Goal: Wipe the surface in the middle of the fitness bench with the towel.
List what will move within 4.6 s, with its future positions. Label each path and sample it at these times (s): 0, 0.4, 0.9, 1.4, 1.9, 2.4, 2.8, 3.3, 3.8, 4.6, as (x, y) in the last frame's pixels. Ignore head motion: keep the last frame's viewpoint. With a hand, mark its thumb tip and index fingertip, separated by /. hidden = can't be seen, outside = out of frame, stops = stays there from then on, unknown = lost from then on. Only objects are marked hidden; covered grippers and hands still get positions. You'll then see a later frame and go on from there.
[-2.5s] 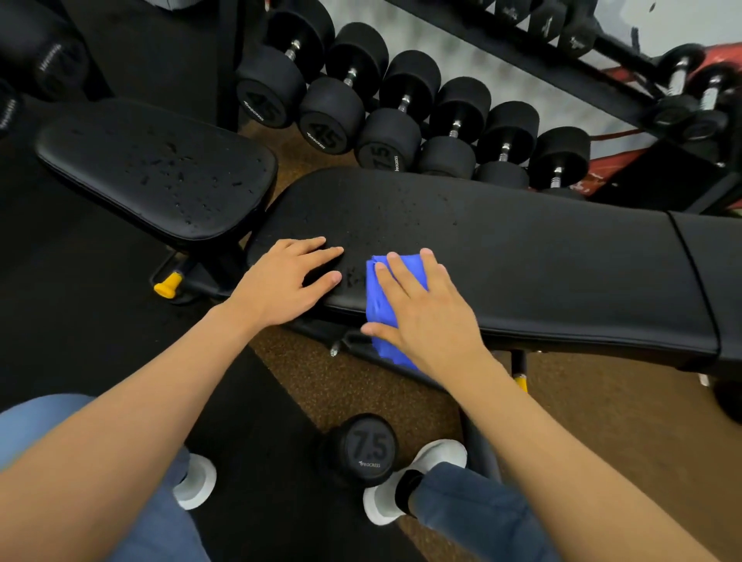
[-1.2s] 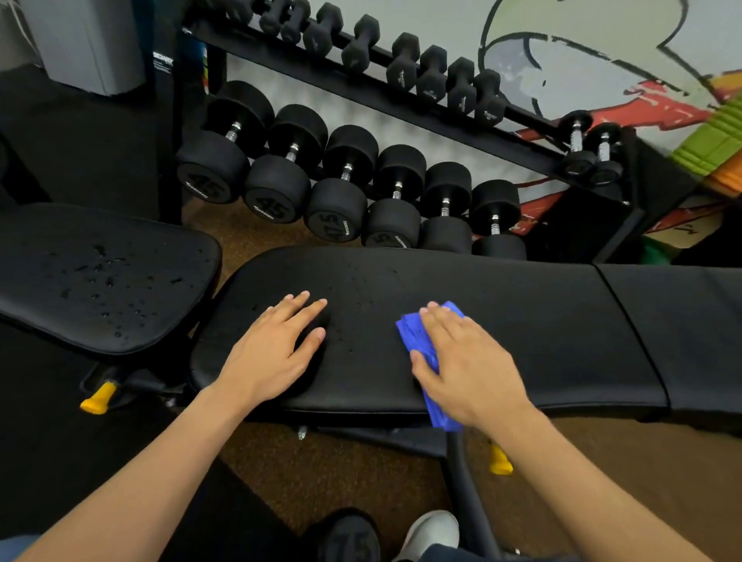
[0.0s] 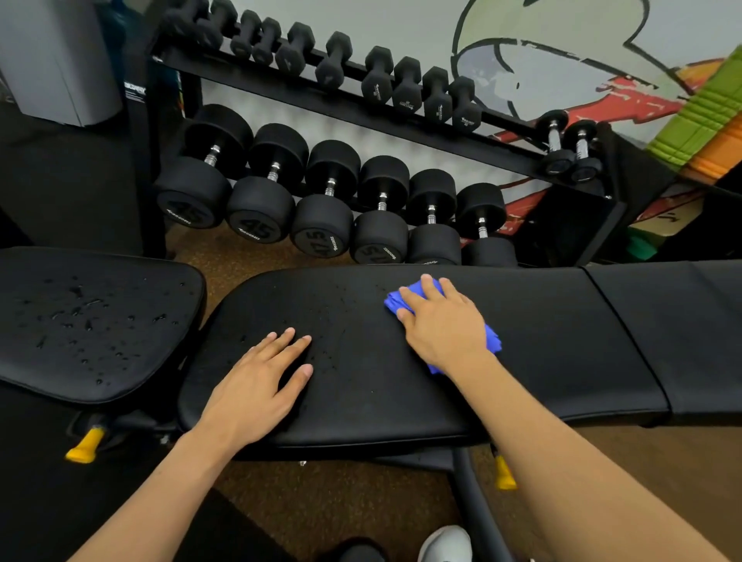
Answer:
blue towel: (438, 324) (471, 342) (455, 319) (396, 300) (390, 288) (413, 301) (386, 371) (415, 375) (402, 385) (345, 420)
left hand: (308, 365)/(307, 333) (308, 362)/(308, 330) (291, 351)/(283, 322) (289, 354)/(279, 325) (275, 360)/(269, 329) (273, 366)/(269, 332) (259, 381)/(257, 346) (252, 401)/(256, 362) (253, 401)/(256, 363) (238, 414)/(242, 370)
right hand: (402, 308)/(406, 287) (430, 330)/(426, 311) (420, 302)/(417, 286) (361, 290)/(356, 275) (358, 276)/(356, 263) (376, 289)/(374, 274) (346, 369)/(339, 353) (371, 371)/(364, 353) (357, 377)/(352, 356) (295, 426)/(290, 402)

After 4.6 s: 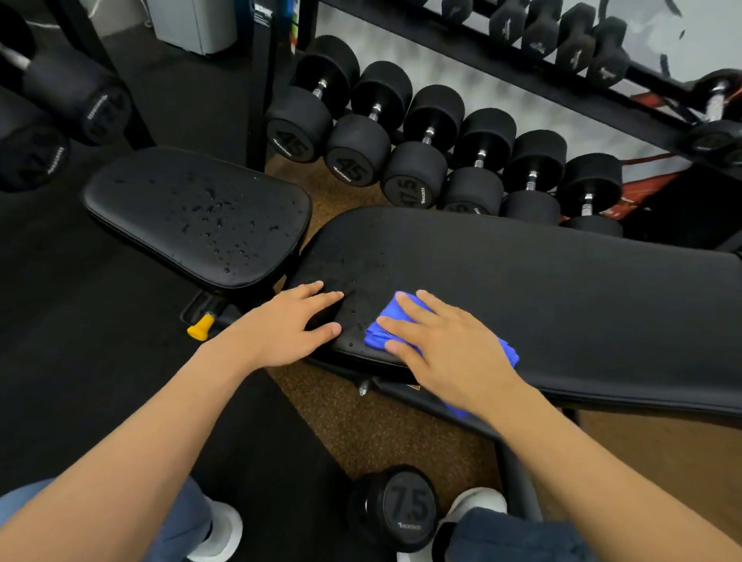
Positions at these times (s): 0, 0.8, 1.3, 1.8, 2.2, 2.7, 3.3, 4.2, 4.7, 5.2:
blue towel: (438, 350) (427, 300) (414, 328) (399, 340) (348, 339) (349, 334) (404, 357) (364, 319) (433, 351) (517, 328)
left hand: (340, 323)/(344, 287) (326, 336)/(329, 290) (321, 336)/(326, 295) (437, 308)/(394, 288) (365, 325)/(365, 290) (373, 314)/(371, 277) (421, 348)/(425, 306) (385, 301)/(387, 267) (463, 337)/(464, 293) (535, 289)/(519, 265)
right hand: (393, 343)/(386, 324) (385, 289)/(385, 274) (375, 317)/(379, 304) (468, 287)/(457, 265) (451, 298)/(451, 288) (444, 298)/(448, 280) (444, 298)/(447, 286) (446, 294)/(445, 277) (485, 287)/(479, 266) (580, 250)/(567, 231)

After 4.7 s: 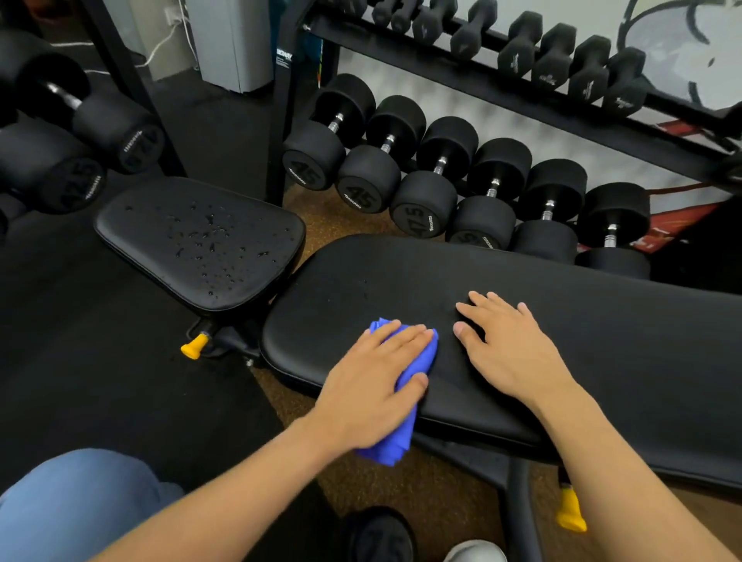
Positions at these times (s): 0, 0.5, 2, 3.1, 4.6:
blue towel: (394, 388) (492, 368) (473, 322) (392, 294) (384, 266)
left hand: (424, 376)/(432, 328) (509, 328)/(498, 301) (341, 331)/(346, 300) (308, 311)/(302, 280) (318, 299)/(313, 268)
right hand: (459, 323)/(457, 300) (554, 289)/(544, 267) (428, 303)/(439, 285) (349, 283)/(354, 265) (345, 257)/(347, 244)

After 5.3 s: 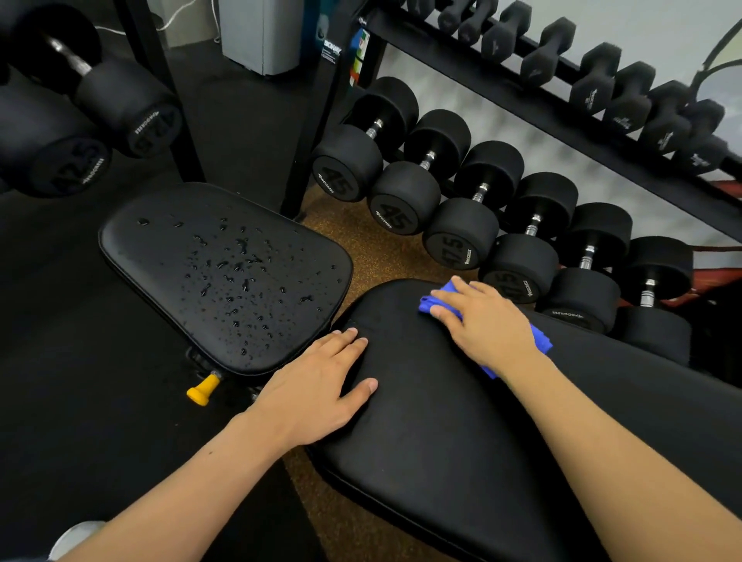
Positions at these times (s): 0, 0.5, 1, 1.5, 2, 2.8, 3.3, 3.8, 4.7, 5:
blue towel: (483, 327) (456, 322) (446, 315) (425, 320) (455, 324) (510, 504) (440, 359) (492, 399) (351, 457) (341, 421)
left hand: (377, 376)/(367, 326) (360, 389)/(351, 338) (354, 398)/(346, 346) (352, 407)/(346, 353) (342, 421)/(338, 365) (338, 443)/(334, 374) (329, 446)/(317, 371) (322, 456)/(318, 379) (378, 438)/(377, 388) (358, 416)/(366, 371)
right hand: (438, 308)/(435, 290) (410, 304)/(410, 287) (403, 294)/(405, 283) (378, 301)/(381, 288) (409, 303)/(412, 291) (444, 499)/(433, 452) (392, 344)/(396, 323) (440, 374)/(446, 347) (478, 423)/(465, 386) (474, 424)/(466, 401)

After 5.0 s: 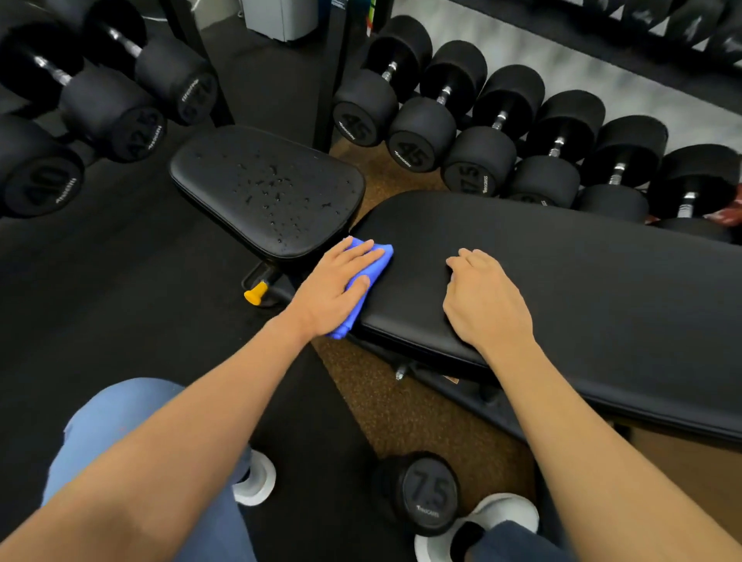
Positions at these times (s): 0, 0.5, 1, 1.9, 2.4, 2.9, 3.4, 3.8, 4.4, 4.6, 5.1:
blue towel: (356, 285) (364, 296) (364, 289) (379, 241) (395, 217) (398, 214) (425, 240) (500, 287) (500, 310) (569, 254) (584, 252)
left hand: (367, 276)/(374, 251) (371, 301)/(385, 272) (372, 293)/(388, 266) (396, 222)/(390, 197) (406, 197)/(402, 180) (410, 192)/(405, 179) (448, 225)/(450, 201) (519, 246)/(523, 246) (407, 254)/(403, 228) (408, 254)/(410, 231) (407, 254)/(408, 231)
right hand: (460, 277)/(457, 267) (456, 281)/(455, 262) (459, 277)/(460, 256) (465, 244)/(467, 227) (464, 243)/(466, 225) (543, 238)/(544, 224) (544, 241)/(543, 222) (596, 232)/(580, 205) (486, 294)/(494, 271) (546, 231)/(566, 212) (561, 233)/(582, 216)

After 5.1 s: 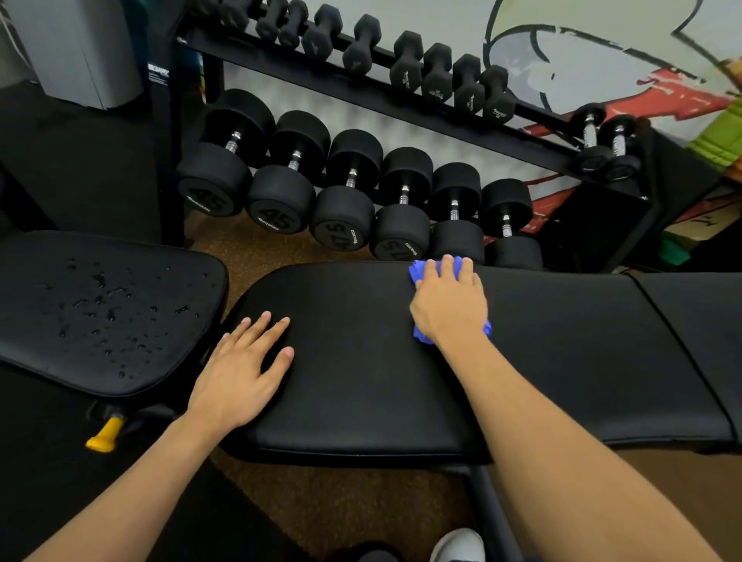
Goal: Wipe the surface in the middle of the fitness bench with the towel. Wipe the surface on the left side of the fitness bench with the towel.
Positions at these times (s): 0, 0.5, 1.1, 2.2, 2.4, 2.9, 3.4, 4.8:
blue towel: (448, 300) (458, 305) (389, 281) (326, 298) (297, 370) (265, 337) (270, 316) (261, 365)
left hand: (287, 349)/(285, 316) (289, 347)/(285, 315) (289, 346)/(285, 316) (287, 344)/(282, 318) (198, 309)/(190, 278) (126, 356)/(149, 281) (129, 358)/(151, 285) (129, 358)/(156, 285)
right hand: (425, 288)/(438, 267) (433, 290)/(445, 275) (364, 269)/(372, 263) (298, 290)/(308, 273) (263, 368)/(271, 346) (240, 326)/(255, 311) (245, 301)/(259, 287) (228, 356)/(254, 337)

